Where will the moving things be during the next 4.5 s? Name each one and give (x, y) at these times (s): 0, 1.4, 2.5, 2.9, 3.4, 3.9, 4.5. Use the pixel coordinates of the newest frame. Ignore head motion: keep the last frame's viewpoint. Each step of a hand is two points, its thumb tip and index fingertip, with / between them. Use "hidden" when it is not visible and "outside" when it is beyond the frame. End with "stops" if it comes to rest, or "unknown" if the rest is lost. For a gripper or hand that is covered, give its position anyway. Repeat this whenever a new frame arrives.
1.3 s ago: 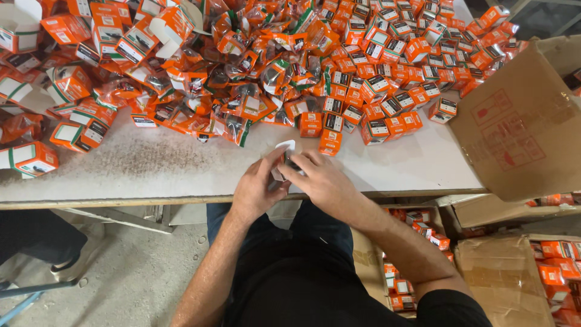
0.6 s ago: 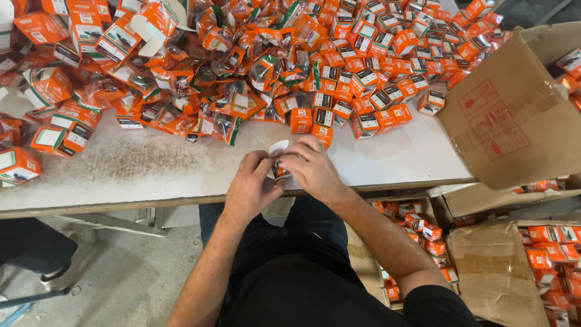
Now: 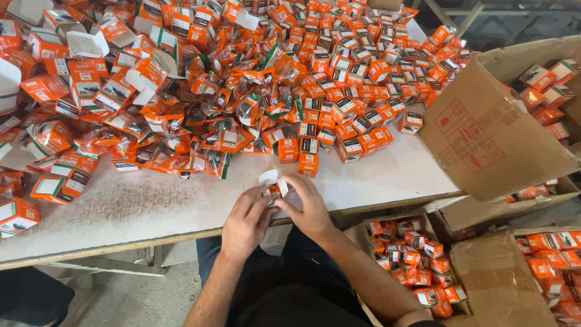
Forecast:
small orange carton: (273, 189) (283, 199) hidden hidden hidden hidden hidden
small orange carton: (111, 98) (111, 98) (111, 98) (111, 98) (193, 159) (273, 219) (269, 192)
left hand: (272, 211)/(269, 195) (276, 220)/(275, 204) (247, 176)/(244, 170) (252, 55)/(248, 44) (167, 70)/(149, 48) (259, 194)/(259, 189) (258, 209)/(260, 195)
right hand: (276, 203)/(280, 180) (290, 214)/(287, 202) (261, 206)/(257, 179) (279, 200)/(267, 189) (281, 190)/(284, 189) (280, 214)/(277, 200) (279, 183)/(281, 176)

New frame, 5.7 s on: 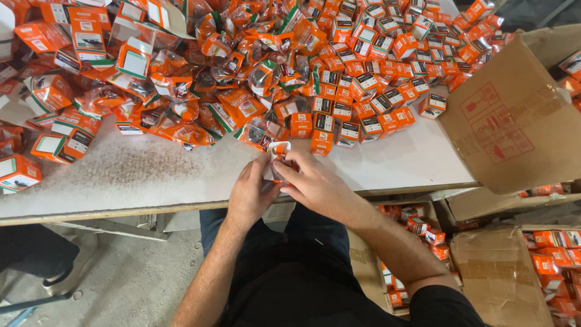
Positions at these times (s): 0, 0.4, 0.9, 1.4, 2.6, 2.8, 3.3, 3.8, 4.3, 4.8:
orange plastic packet with part: (280, 156) (280, 172) (279, 169) hidden hidden hidden hidden hidden hidden hidden
small orange carton: (280, 170) (280, 174) (279, 167) (282, 166) (284, 176) (310, 180) (337, 148) stops
orange plastic packet with part: (261, 134) (261, 134) (261, 134) (261, 134) (261, 134) (261, 134) (277, 174) hidden hidden hidden
small orange carton: (134, 58) (134, 58) (134, 58) (134, 58) (134, 58) (134, 58) (134, 58) (135, 47) (281, 174) (279, 170)
left hand: (281, 186)/(270, 154) (286, 184)/(272, 159) (282, 190)/(274, 162) (281, 187)/(281, 169) (284, 193)/(282, 181) (279, 197)/(280, 176) (264, 162)/(271, 143) (161, 70)/(135, 51) (283, 194)/(273, 171) (276, 188)/(267, 174)
right hand: (287, 191)/(280, 163) (294, 176)/(282, 167) (281, 183)/(279, 162) (287, 180)/(288, 157) (291, 192)/(286, 177) (318, 190)/(311, 174) (283, 178)/(280, 151) (287, 181)/(278, 170) (290, 173)/(291, 164) (286, 167)/(294, 157)

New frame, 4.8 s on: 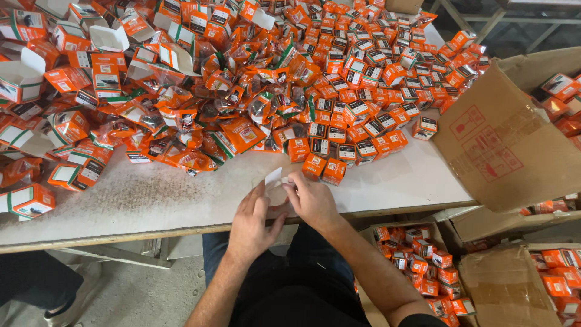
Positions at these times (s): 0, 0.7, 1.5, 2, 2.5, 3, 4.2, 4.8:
small orange carton: (278, 193) (270, 189) (271, 189) (272, 181) (271, 180) (275, 190) (281, 197) (278, 199)
left hand: (276, 210)/(266, 197) (277, 204)/(266, 176) (279, 208)/(270, 183) (274, 201)/(262, 187) (274, 203)/(273, 189) (278, 204)/(264, 197) (282, 216)/(271, 196) (282, 213)/(267, 192)
right hand: (285, 190)/(292, 180) (285, 198)/(272, 183) (277, 198)/(275, 185) (282, 198)/(275, 187) (280, 199)/(277, 182) (280, 192)/(285, 172) (283, 199)/(276, 188) (283, 206)/(278, 192)

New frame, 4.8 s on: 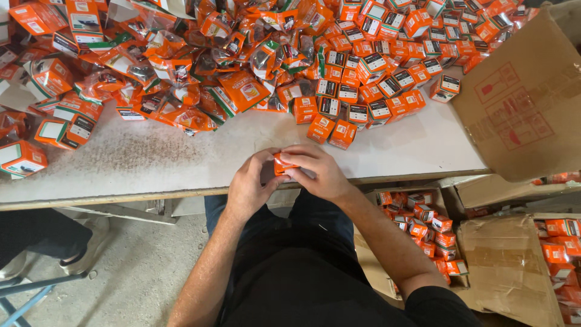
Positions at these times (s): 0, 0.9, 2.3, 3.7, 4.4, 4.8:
small orange carton: (284, 164) (322, 142) stops
orange plastic packet with part: (193, 119) (249, 152) hidden (273, 164) (279, 163) (275, 160)
small orange carton: hidden outside (274, 174) (272, 162) (279, 162) (273, 157)
left hand: (287, 178)/(271, 156) (235, 148)/(238, 137) (251, 185)/(263, 170) (278, 179)/(268, 154) (276, 178)/(274, 162) (271, 174)/(269, 160)
right hand: (288, 171)/(283, 157) (257, 186)/(249, 154) (287, 169)/(284, 162) (276, 164)/(279, 154) (284, 172)/(292, 147) (285, 170)/(287, 147)

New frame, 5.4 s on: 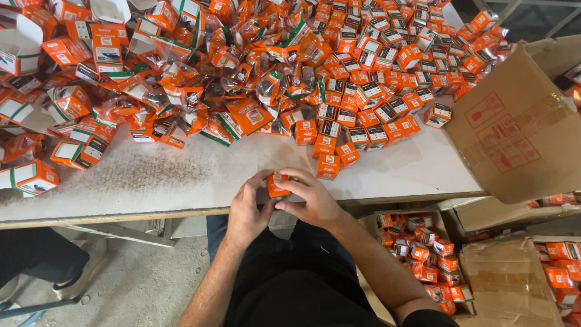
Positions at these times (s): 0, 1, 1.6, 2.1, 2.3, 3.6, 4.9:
small orange carton: (328, 166) (344, 167) hidden hidden hidden hidden hidden
orange plastic packet with part: hidden hidden (260, 130) (292, 172) (294, 172) (309, 178) (285, 179)
small orange carton: (107, 49) (107, 49) (107, 49) (107, 49) (107, 41) (283, 173) (287, 174)
left hand: (277, 200)/(264, 182) (336, 176)/(339, 162) (255, 147)/(262, 133) (129, 58)/(117, 47) (126, 46)/(89, 14) (282, 192)/(274, 165) (287, 196)/(279, 173)
right hand: (282, 200)/(278, 183) (371, 132)/(372, 117) (312, 160)/(312, 144) (283, 179)/(286, 169) (297, 173)/(286, 161) (302, 187)/(311, 153) (293, 189)/(290, 170)

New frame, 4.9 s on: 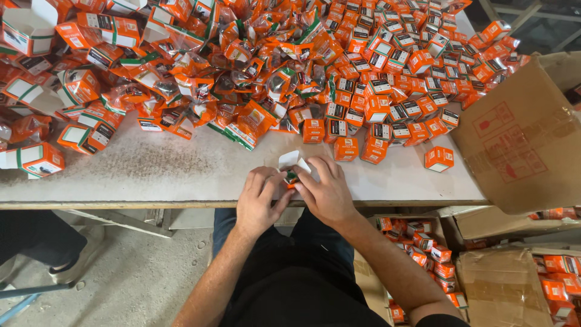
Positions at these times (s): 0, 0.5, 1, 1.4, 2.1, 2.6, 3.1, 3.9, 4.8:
orange plastic packet with part: (250, 124) (250, 124) (250, 124) (250, 124) (250, 124) (252, 145) hidden hidden (316, 180)
small orange carton: (101, 119) (101, 119) (101, 119) (101, 119) (101, 119) (122, 126) (141, 132) (287, 183) (291, 171)
left hand: (292, 194)/(286, 171) (291, 190)/(292, 178) (293, 188)/(281, 172) (297, 193)/(290, 175) (216, 125)/(215, 118) (127, 119)/(115, 109) (155, 134)/(121, 107) (292, 206)/(290, 168) (276, 188)/(283, 175)
right hand: (298, 187)/(296, 168) (299, 187)/(301, 166) (299, 187)/(300, 168) (299, 187)/(296, 176) (287, 162)/(287, 144) (259, 161)/(253, 138) (275, 172)/(268, 157) (298, 173)/(298, 165) (306, 174)/(305, 164)

